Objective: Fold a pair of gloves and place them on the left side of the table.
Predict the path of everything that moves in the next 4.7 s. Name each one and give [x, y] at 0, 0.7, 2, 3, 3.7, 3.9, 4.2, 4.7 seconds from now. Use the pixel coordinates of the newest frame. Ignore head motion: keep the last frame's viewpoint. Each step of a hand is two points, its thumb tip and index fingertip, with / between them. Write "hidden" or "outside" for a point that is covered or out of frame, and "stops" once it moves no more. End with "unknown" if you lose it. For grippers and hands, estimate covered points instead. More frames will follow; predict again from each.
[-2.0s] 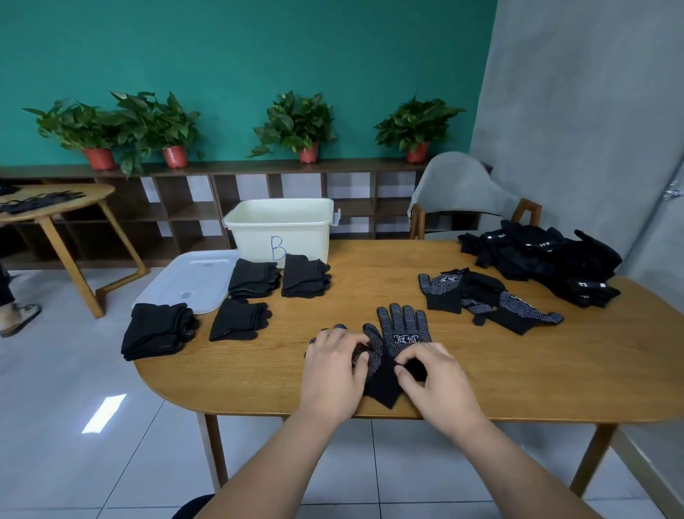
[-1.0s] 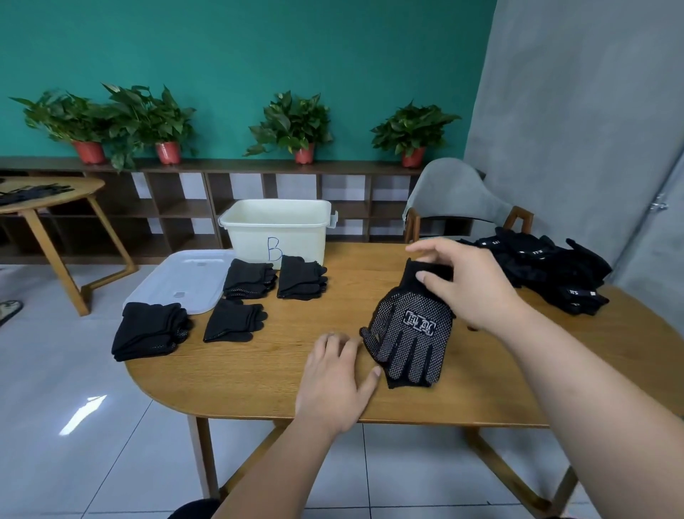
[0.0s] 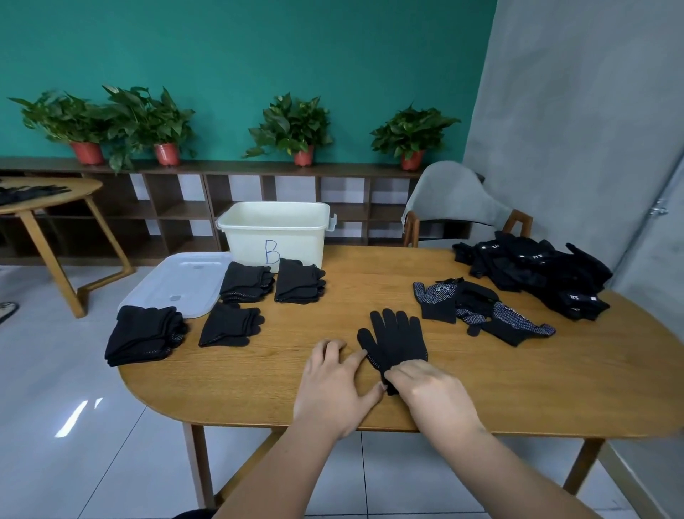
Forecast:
black dotted-grip glove: [395, 342] [387, 342] [385, 350] [387, 349] [393, 358] [401, 362] [398, 367] [391, 364]
black dotted-grip glove: hidden hidden [388, 358] [389, 359] [395, 364] [403, 366] [400, 369] [392, 366]
left hand: [383, 378]/[362, 346] [388, 384]/[384, 355] [385, 387]/[379, 366] [388, 392]/[382, 357] [376, 377]/[374, 355] [371, 375]/[373, 346] [370, 377]/[376, 351] [382, 388]/[383, 364]
right hand: [406, 390]/[395, 387] [386, 350]/[388, 329] [401, 379]/[398, 366] [406, 380]/[402, 371] [415, 366]/[414, 365] [421, 360]/[421, 366] [413, 361]/[420, 348] [399, 370]/[399, 335]

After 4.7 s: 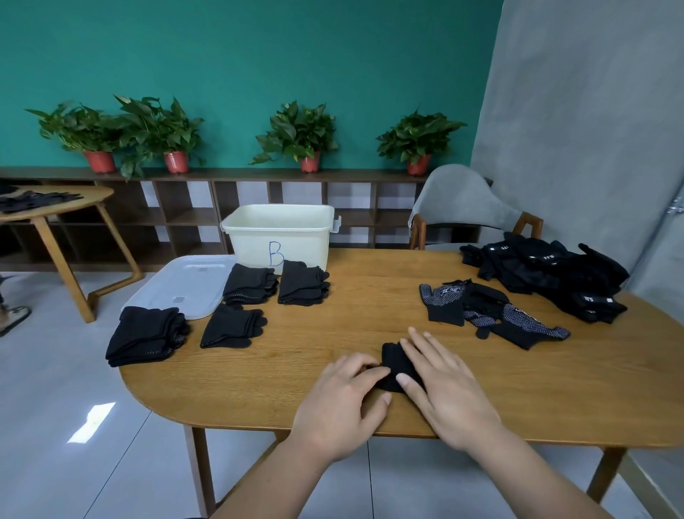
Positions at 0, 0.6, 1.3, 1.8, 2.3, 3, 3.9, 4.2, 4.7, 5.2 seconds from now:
black dotted-grip glove: [395, 366] [405, 367] [371, 350] [317, 355] [280, 370] [236, 320] [230, 319] stops
black dotted-grip glove: [395, 366] [405, 367] [371, 350] [317, 355] [280, 370] [236, 320] [230, 319] stops
left hand: [387, 391]/[387, 367] [399, 410]/[409, 376] [348, 354]/[351, 334] [301, 360]/[302, 340] [250, 364]/[263, 346] [218, 320]/[216, 305] [267, 339]/[247, 310] [268, 331]/[249, 300] [384, 348]/[367, 316] [396, 361]/[384, 336]
right hand: [403, 372]/[404, 336] [432, 368]/[413, 350] [384, 374]/[375, 355] [336, 371]/[323, 354] [343, 367]/[332, 349] [339, 368]/[333, 354] [339, 367]/[332, 354] [335, 369]/[330, 352] [409, 340]/[399, 325] [439, 343]/[446, 317]

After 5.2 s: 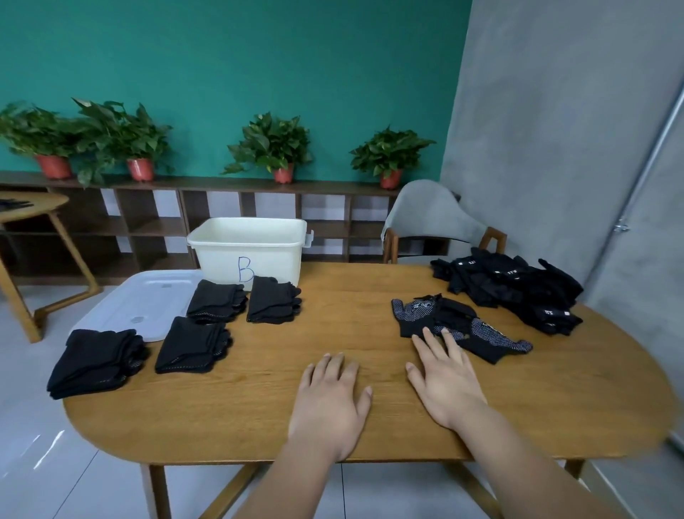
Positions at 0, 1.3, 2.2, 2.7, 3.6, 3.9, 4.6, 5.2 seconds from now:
black dotted-grip glove: [415, 316] [394, 377] [392, 399] [389, 405] [389, 400] [390, 394] [384, 359] [384, 359]
left hand: [368, 381]/[356, 354] [385, 392]/[383, 362] [383, 392]/[382, 366] [384, 395]/[382, 373] [386, 398]/[383, 364] [383, 393]/[379, 374] [387, 399]/[386, 387] [387, 396]/[389, 376]
right hand: [410, 360]/[417, 333] [397, 378]/[393, 364] [397, 374]/[389, 362] [398, 377]/[391, 363] [400, 372]/[392, 354] [395, 374]/[385, 354] [449, 366]/[462, 355] [472, 365]/[464, 348]

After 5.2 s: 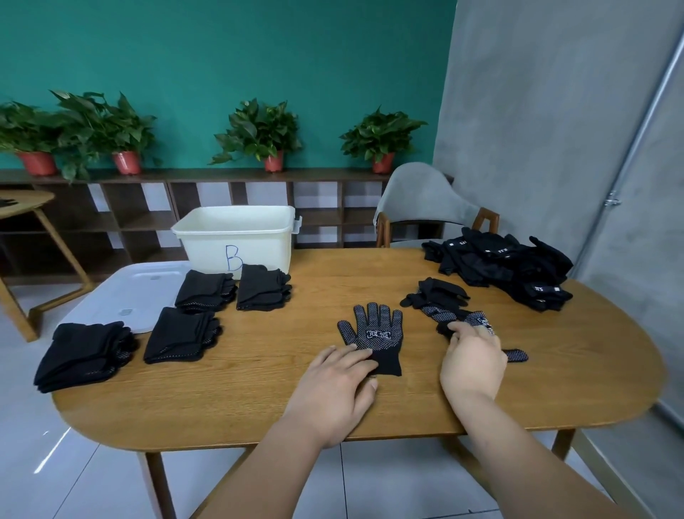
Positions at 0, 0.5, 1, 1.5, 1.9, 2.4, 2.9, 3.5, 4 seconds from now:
black dotted-grip glove: [481, 327] [404, 328] [326, 302] [303, 333] [298, 340] [296, 341] [296, 341] [296, 341] [296, 347]
left hand: [375, 376]/[378, 357] [346, 358]/[353, 343] [267, 352]/[272, 335] [300, 360]/[302, 334] [316, 368]/[311, 342] [329, 377]/[322, 343] [333, 377]/[322, 343] [310, 375]/[309, 372] [320, 363]/[323, 366]
right hand: [461, 343]/[453, 326] [416, 299]/[401, 294] [351, 248]/[337, 243] [342, 360]/[327, 348] [350, 361]/[350, 342] [349, 362]/[351, 336] [347, 365]/[350, 337] [365, 372]/[361, 371] [355, 367]/[354, 366]

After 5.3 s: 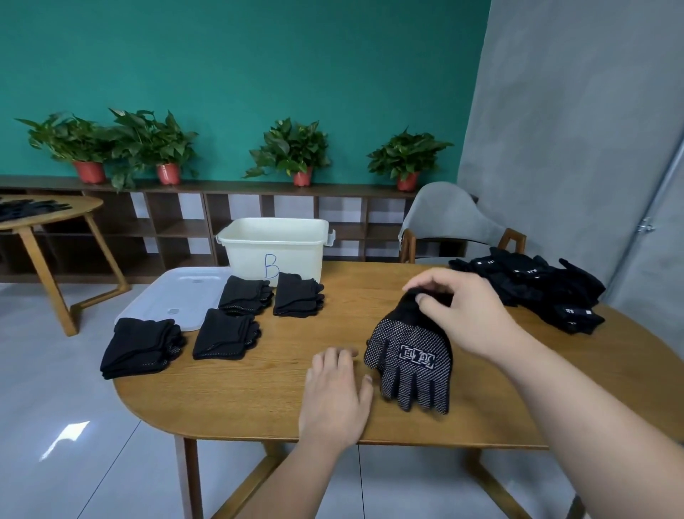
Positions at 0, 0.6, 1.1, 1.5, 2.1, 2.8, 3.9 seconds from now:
black dotted-grip glove: [405, 341] [405, 341] hidden hidden hidden hidden [397, 363]
black dotted-grip glove: [413, 350] [402, 347] [401, 351] [402, 351] [395, 354] [390, 373] [387, 362]
left hand: [366, 368]/[357, 353] [389, 388]/[387, 373] [389, 387]/[389, 374] [389, 387]/[388, 375] [392, 392]/[395, 376] [375, 375]/[373, 349] [384, 383]/[377, 362]
right hand: [418, 299]/[405, 292] [410, 372]/[398, 366] [413, 396]/[400, 380] [411, 406]/[399, 390] [393, 349]/[398, 333] [373, 362]/[378, 335] [400, 377]/[401, 364]

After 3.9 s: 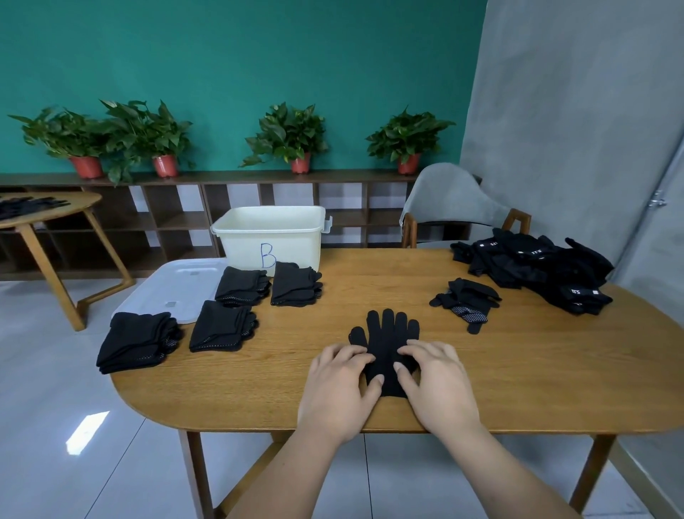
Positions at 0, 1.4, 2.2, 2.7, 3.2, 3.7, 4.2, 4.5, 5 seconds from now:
black dotted-grip glove: [386, 353] [383, 347] [405, 352] [405, 354] [399, 350] [388, 355] [345, 357] [306, 356] [289, 358]
black dotted-grip glove: [386, 349] [383, 344] [405, 352] [405, 354] [399, 350] [388, 355] [345, 356] [307, 356] [290, 358]
left hand: [382, 370]/[375, 350] [373, 367]/[372, 355] [373, 373]/[376, 340] [392, 385]/[384, 347] [392, 388]/[396, 351] [385, 372]/[382, 354] [334, 364]/[331, 349] [291, 363]/[291, 347] [265, 357]/[266, 342]
right hand: [399, 364]/[400, 350] [392, 376]/[390, 359] [421, 346]/[433, 332] [422, 343]/[436, 326] [412, 346]/[413, 328] [411, 354]/[408, 348] [367, 369]/[359, 351] [323, 369]/[317, 351] [312, 368]/[304, 348]

